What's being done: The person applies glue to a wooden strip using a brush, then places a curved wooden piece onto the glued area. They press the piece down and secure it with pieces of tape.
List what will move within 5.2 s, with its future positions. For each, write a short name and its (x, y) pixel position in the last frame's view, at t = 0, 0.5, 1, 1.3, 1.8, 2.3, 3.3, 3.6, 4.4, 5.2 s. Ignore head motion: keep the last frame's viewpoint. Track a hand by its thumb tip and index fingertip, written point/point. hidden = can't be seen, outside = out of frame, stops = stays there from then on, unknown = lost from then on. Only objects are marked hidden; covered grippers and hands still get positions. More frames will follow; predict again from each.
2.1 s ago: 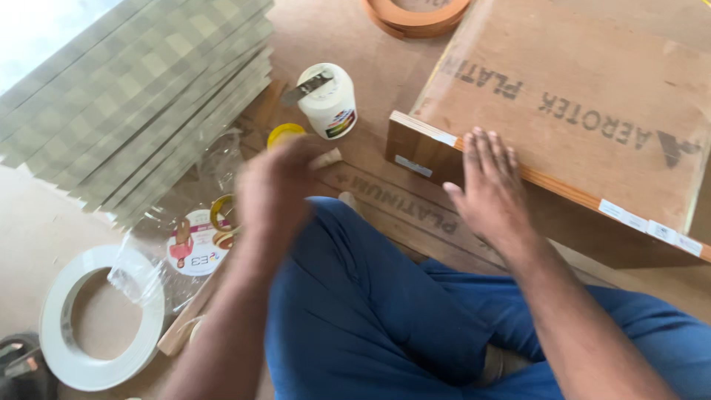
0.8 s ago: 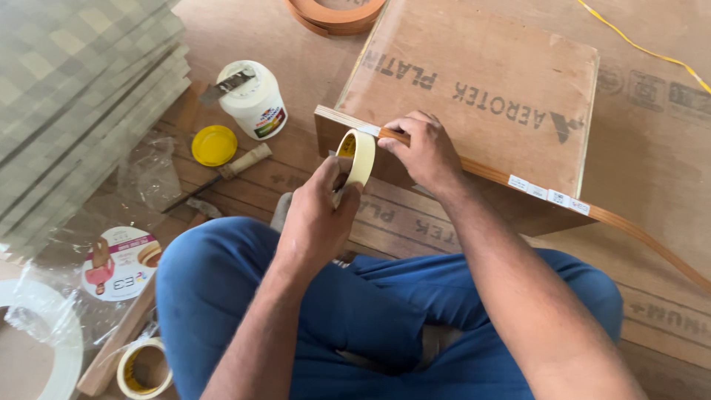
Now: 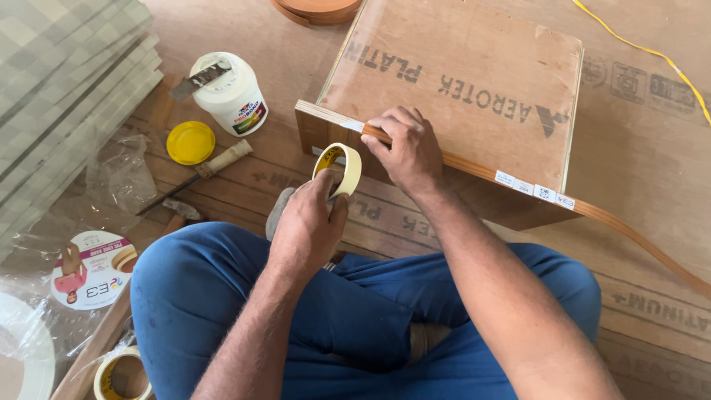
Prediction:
cream masking tape roll: (337, 171) (394, 160) (408, 161) (397, 159) (401, 184) (378, 164) (369, 166) (367, 167) (382, 169) (366, 164)
left hand: (346, 198)/(335, 184) (376, 197)/(393, 173) (391, 201)/(409, 181) (398, 201)/(410, 181) (394, 211)/(393, 172) (399, 208)/(390, 189) (390, 207)/(388, 194) (390, 207)/(387, 193) (394, 193)/(389, 203) (372, 161)/(380, 180)
right hand: (363, 137)/(372, 125) (384, 202)/(408, 102) (402, 206)/(438, 99) (406, 200)/(429, 129) (419, 201)/(411, 180) (407, 180)/(411, 165) (401, 182)/(403, 168) (401, 181)/(401, 169) (400, 141)/(400, 139) (385, 119)/(389, 119)

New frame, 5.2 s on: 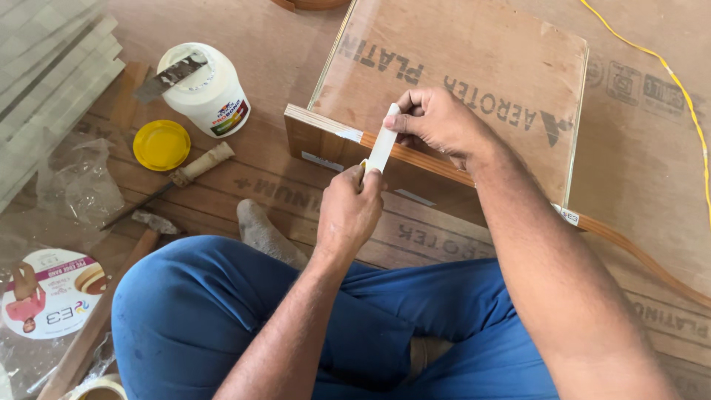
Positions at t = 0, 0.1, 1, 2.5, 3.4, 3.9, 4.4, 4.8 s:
cream masking tape roll: (368, 173) (369, 173) (367, 175) (367, 177) (372, 190) (412, 190) (414, 185) (405, 182)
left hand: (374, 170)/(380, 189) (373, 171)/(381, 188) (371, 159)/(376, 187) (365, 162)/(374, 184) (394, 206)/(388, 190) (419, 207)/(418, 213) (421, 200)/(420, 212) (409, 178)/(416, 197)
right hand: (387, 123)/(390, 123) (387, 123)/(391, 122) (380, 140)/(391, 107) (368, 163)/(392, 134) (402, 176)/(412, 138) (426, 164)/(425, 166) (428, 152)/(427, 158) (418, 136)/(423, 136)

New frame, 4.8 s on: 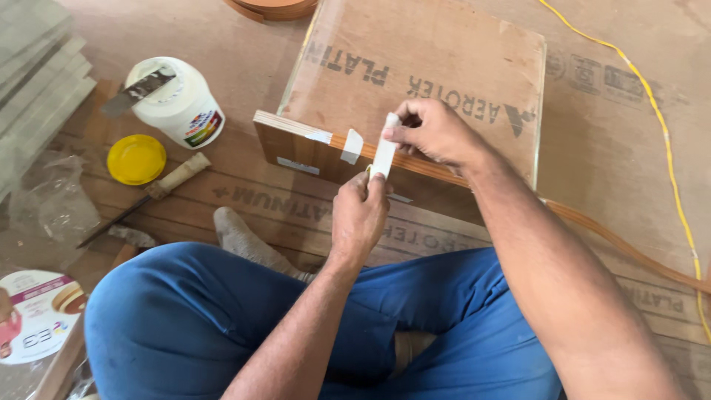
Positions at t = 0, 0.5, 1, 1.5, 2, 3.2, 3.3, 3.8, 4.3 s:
cream masking tape roll: (374, 180) (365, 183) (367, 183) (367, 184) (376, 194) (407, 176) (407, 177) (394, 187) (395, 189)
left hand: (377, 175)/(387, 193) (371, 174)/(377, 193) (374, 174)/(376, 194) (370, 170)/(377, 197) (375, 185)/(379, 207) (409, 180)/(417, 193) (405, 180)/(413, 196) (399, 178)/(401, 200) (399, 178)/(403, 200)
right hand: (385, 133)/(390, 133) (377, 147)/(383, 136) (378, 150)/(390, 130) (370, 166)/(384, 141) (366, 167)/(386, 135) (415, 135)/(422, 133) (416, 134)/(423, 133) (408, 150)/(418, 141) (401, 167)/(416, 151)

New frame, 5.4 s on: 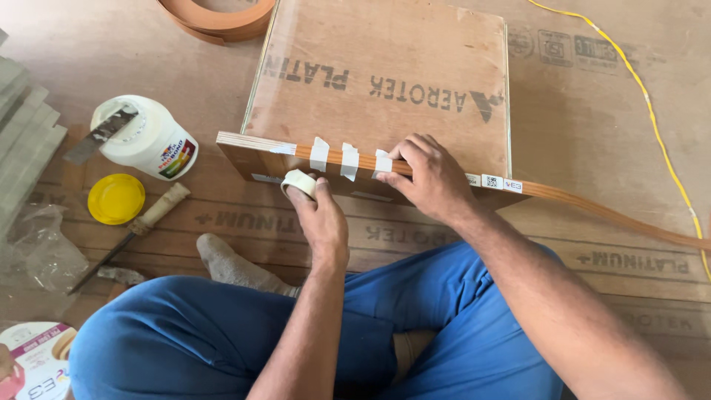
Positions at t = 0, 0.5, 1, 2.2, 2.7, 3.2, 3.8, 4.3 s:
cream masking tape roll: (299, 186) (302, 171) (370, 192) (371, 185) (368, 186) (370, 186) (373, 188) (386, 189)
plywood drawer box: (378, 96) (375, 89) (364, 90) stops
long wood-grain edge band strip: (471, 179) (455, 178) (403, 161) stops
left hand: (318, 180)/(302, 174) (320, 167)/(313, 164) (378, 213)/(385, 207) (371, 179)/(378, 199) (372, 178)/(377, 199) (372, 177)/(376, 198) (373, 178)/(377, 200) (373, 186)/(380, 206)
right hand: (378, 176)/(396, 161) (363, 165)/(376, 142) (370, 192)/(379, 156) (382, 142)/(387, 146) (378, 150)/(386, 143) (377, 155)/(387, 149) (373, 171)/(389, 157) (372, 180)/(392, 151)

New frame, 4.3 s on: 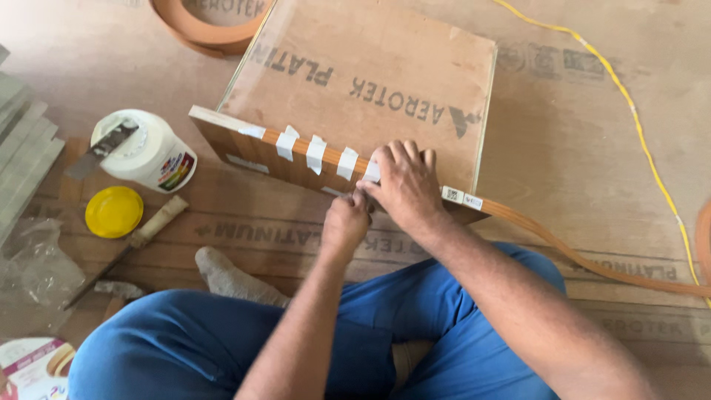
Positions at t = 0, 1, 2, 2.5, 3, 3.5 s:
cream masking tape roll: (375, 197) (409, 201) (381, 201) stops
left hand: (362, 194)/(369, 213) (414, 211)/(411, 228) (386, 197)/(388, 212) (386, 196)/(386, 211) (387, 196)/(388, 211) (389, 194)/(393, 215)
right hand: (361, 188)/(380, 160) (416, 171)/(415, 176) (397, 163)/(404, 163) (396, 167)/(400, 163) (394, 166)/(410, 152) (388, 190)/(405, 170)

